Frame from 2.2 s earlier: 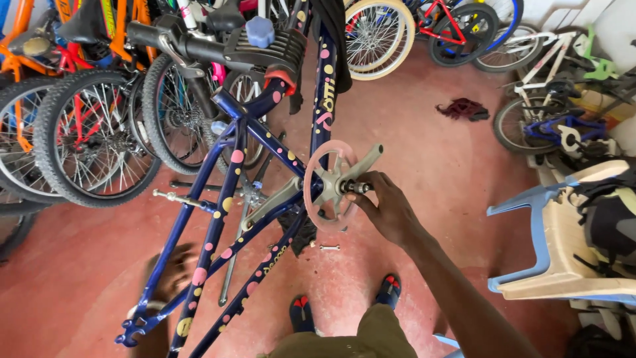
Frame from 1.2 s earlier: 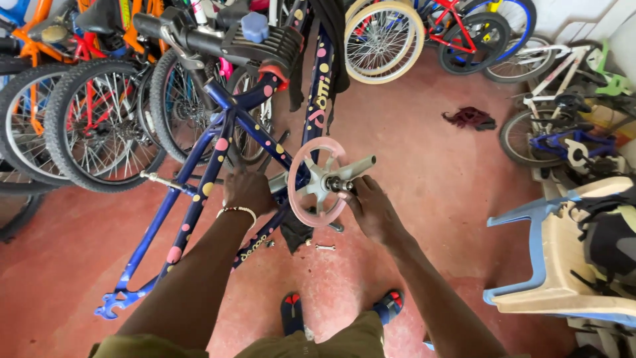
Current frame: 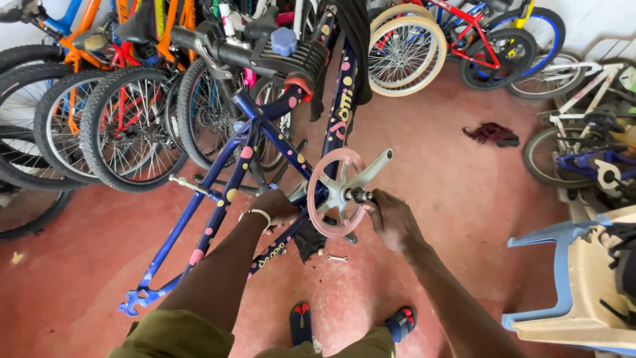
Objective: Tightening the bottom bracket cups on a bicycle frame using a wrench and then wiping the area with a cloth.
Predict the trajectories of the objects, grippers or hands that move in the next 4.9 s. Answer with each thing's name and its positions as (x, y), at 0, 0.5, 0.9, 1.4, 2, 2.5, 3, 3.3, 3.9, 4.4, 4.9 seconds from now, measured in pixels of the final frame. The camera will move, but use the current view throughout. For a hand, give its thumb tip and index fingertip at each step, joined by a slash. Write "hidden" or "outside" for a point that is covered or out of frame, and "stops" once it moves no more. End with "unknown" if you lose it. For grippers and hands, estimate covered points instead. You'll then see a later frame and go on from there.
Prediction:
black-handled crank socket wrench: (365, 198) (360, 205) (355, 204) (354, 202) (358, 202) (362, 199) (353, 203) stops
left hand: (291, 220)/(286, 223) (296, 216)/(282, 213) (290, 216)/(278, 210) (294, 218)/(279, 211) (297, 217)/(282, 214) (301, 216)/(282, 213) (291, 220)/(287, 220) (295, 218)/(283, 208) (341, 123)/(337, 130) (330, 103)/(324, 140) (331, 108)/(336, 140)
right hand: (365, 200)/(374, 208) (356, 205)/(354, 233) (352, 210)/(353, 228) (356, 208)/(351, 232) (357, 207)/(361, 232) (365, 209)/(361, 233) (348, 209)/(333, 233) (353, 210)/(344, 228) (360, 207)/(364, 212) (351, 206)/(365, 207) (354, 208)/(364, 210)

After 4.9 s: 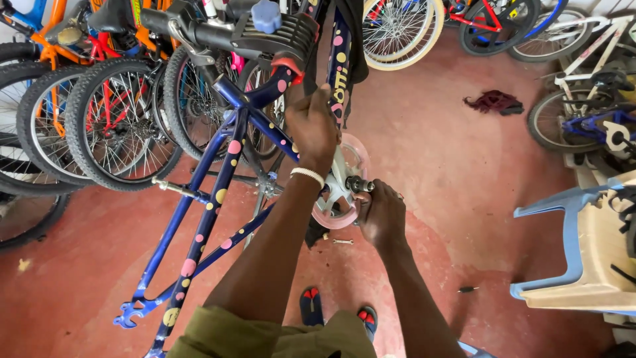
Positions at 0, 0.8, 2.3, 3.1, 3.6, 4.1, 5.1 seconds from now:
black-handled crank socket wrench: (361, 187) (364, 184) (366, 207) (358, 190) (358, 197) (359, 195) (354, 198)
left hand: (326, 88)/(334, 123) (299, 107)/(309, 132) (314, 192)/(306, 214) (321, 205)/(304, 226) (336, 213)/(299, 205) (318, 192)/(306, 202) (323, 197)/(307, 209)
right hand: (358, 195)/(369, 195) (361, 192)/(365, 189) (368, 189)/(360, 197) (353, 193)/(341, 220) (357, 221)/(358, 199) (360, 227)/(365, 196) (324, 236)/(357, 197)

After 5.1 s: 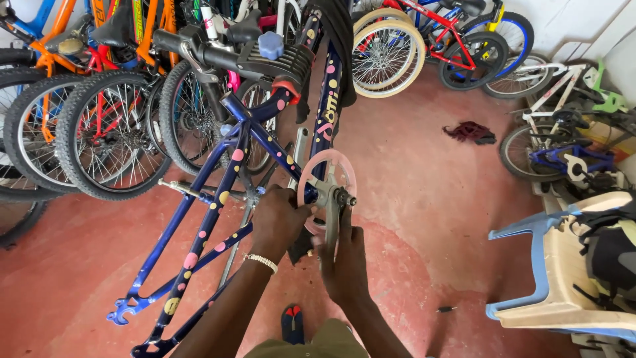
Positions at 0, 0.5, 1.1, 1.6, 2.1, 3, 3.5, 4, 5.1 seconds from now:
left hand: (318, 204)/(302, 214) (321, 192)/(317, 189) (328, 177)/(337, 181) (341, 236)/(338, 250) (330, 234)/(316, 242) (332, 204)/(329, 247) (346, 218)/(339, 249) (327, 196)/(331, 227) (330, 197)/(340, 233)
right hand: (317, 239)/(348, 205) (325, 240)/(330, 247) (349, 237)/(337, 253) (351, 237)/(342, 258) (362, 222)/(357, 235) (353, 206)/(358, 213) (350, 207)/(356, 217) (345, 205)/(352, 217) (347, 201)/(347, 209)

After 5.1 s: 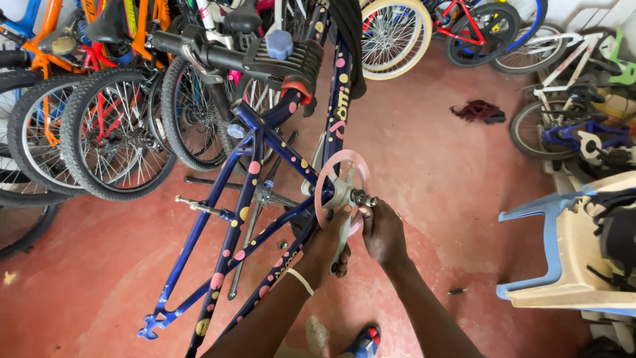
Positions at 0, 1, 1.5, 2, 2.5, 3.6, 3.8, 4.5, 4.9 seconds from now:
black-handled crank socket wrench: (364, 201) (382, 229) (385, 239) (393, 233) (385, 191) (376, 186) (372, 184) (370, 191) (364, 185)
small round grey crank cap: hidden hidden (356, 268) (373, 242) (359, 201) hidden hidden hidden hidden
left hand: (347, 204)/(358, 238) (335, 204)/(348, 236) (318, 234)/(356, 243) (321, 232)/(351, 243) (340, 251)/(319, 260) (361, 205)/(320, 185) (356, 205)/(321, 182) (363, 203)/(341, 192) (358, 202)/(342, 193)
right hand: (364, 206)/(363, 212) (378, 253)/(360, 268) (372, 241)/(369, 241) (373, 239)/(372, 237) (364, 197)/(364, 194) (363, 198)/(364, 194) (361, 196)/(362, 195) (363, 194)/(354, 200) (357, 187)/(357, 203)

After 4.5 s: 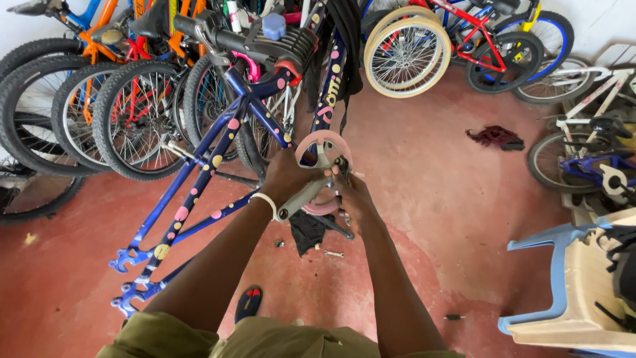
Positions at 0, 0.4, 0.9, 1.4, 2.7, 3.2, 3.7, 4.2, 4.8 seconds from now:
silver crankset with pink chainring guard: (324, 173) (324, 172) (324, 174) (323, 175) (322, 175) (343, 153) stops
black-handled crank socket wrench: (343, 169) (343, 167) (368, 193) (349, 198) (386, 196) (376, 172) (366, 84) (326, 20) (379, 62)
dark wiping cloth: (347, 44) (347, 44) (347, 44) (347, 44) (347, 44) (347, 44) (347, 44) (341, 1) (361, 50)
left hand: (331, 175)/(314, 165) (329, 176)/(316, 168) (311, 159)/(310, 164) (310, 158)/(306, 167) (292, 153)/(290, 175) (393, 179)/(390, 186) (374, 69)/(384, 65) (348, 21)/outside (364, 29)/(371, 26)
right hand: (334, 169)/(329, 178) (334, 167)/(335, 185) (352, 191)/(352, 207) (331, 208)/(351, 199) (382, 206)/(372, 214) (385, 191)/(374, 181) (386, 97)/(377, 80) (358, 16)/(351, 21) (409, 54)/(407, 70)

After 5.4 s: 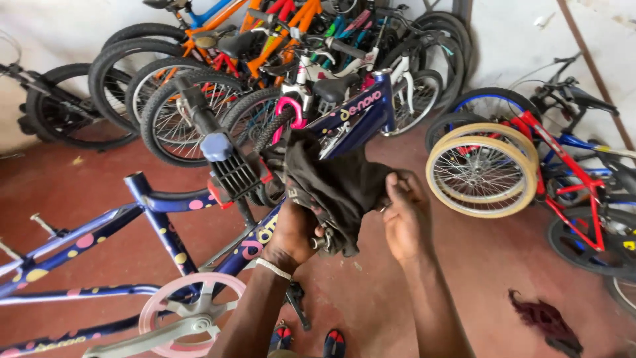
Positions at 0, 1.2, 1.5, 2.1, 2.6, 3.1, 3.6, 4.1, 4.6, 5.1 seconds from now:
black-handled crank socket wrench: (318, 242) (350, 188) (405, 199) (353, 194) (297, 178) (331, 221) (366, 264) (255, 221) (155, 337) outside
dark wiping cloth: (333, 187) (469, 196) (453, 201) (446, 196) (383, 213) (364, 216) (346, 210) (332, 175) (314, 193) (260, 241)
left hand: (331, 198)/(339, 202) (372, 171)/(366, 204) (433, 213)/(426, 211) (373, 185)/(368, 199) (331, 178)/(323, 179) (359, 184)/(362, 184) (372, 218)/(380, 217) (285, 233)/(286, 200) (195, 327)/(187, 303) outside
right hand: (389, 175)/(385, 175) (540, 145)/(544, 150) (513, 129)/(510, 132) (563, 147)/(563, 148) (442, 224)/(441, 217) (340, 193)/(354, 160) (369, 172)/(357, 172) (301, 203)/(307, 186) (311, 181)/(319, 170) (272, 228)/(259, 220)

